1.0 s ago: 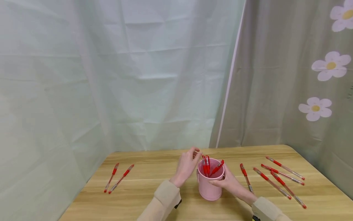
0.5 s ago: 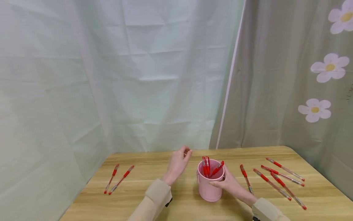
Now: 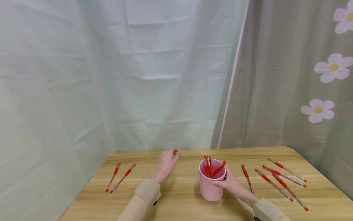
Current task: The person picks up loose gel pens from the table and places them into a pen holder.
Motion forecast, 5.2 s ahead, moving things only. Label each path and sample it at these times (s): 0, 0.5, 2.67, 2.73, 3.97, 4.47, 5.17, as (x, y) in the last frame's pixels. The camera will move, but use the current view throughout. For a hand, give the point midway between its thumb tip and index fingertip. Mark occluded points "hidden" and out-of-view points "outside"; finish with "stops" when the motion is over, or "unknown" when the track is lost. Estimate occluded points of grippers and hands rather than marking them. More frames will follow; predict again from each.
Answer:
red gel pen: (123, 178) (123, 178) hidden hidden (148, 154) (153, 153) (168, 149)
left hand: (173, 153) (156, 152) (128, 169) (128, 170) (137, 159) (144, 158) (163, 150)

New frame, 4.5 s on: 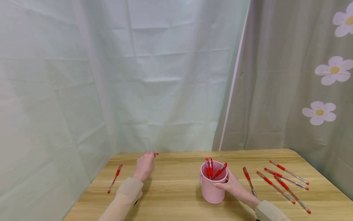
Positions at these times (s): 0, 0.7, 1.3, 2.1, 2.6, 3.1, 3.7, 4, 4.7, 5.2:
red gel pen: (155, 155) (170, 151) (178, 149) (195, 152) (200, 151) (205, 154) (207, 161) (206, 163) (206, 166) (207, 170)
left hand: (146, 160) (165, 151) (177, 145) (195, 146) (196, 144) (201, 143) (204, 150) (202, 152) (199, 156) (201, 162)

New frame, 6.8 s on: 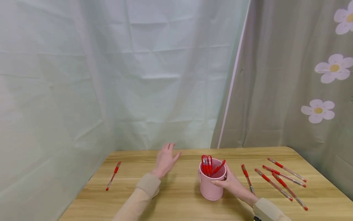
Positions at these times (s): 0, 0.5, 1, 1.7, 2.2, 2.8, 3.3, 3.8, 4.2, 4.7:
red gel pen: (113, 176) (113, 176) (113, 176) (116, 165) (118, 163) (122, 164) (113, 166) (123, 155) (126, 154) (134, 149)
left hand: (171, 149) (150, 155) (127, 162) (108, 171) (108, 170) (111, 170) (111, 166) (112, 160) (116, 161) (124, 155)

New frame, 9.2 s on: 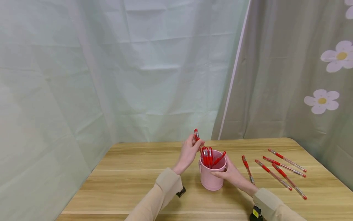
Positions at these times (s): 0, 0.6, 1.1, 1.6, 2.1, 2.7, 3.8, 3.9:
red gel pen: (200, 146) (202, 154) (203, 157) stops
left hand: (196, 141) (197, 150) (199, 153) (200, 154) (202, 158) (204, 160) (208, 163) unknown

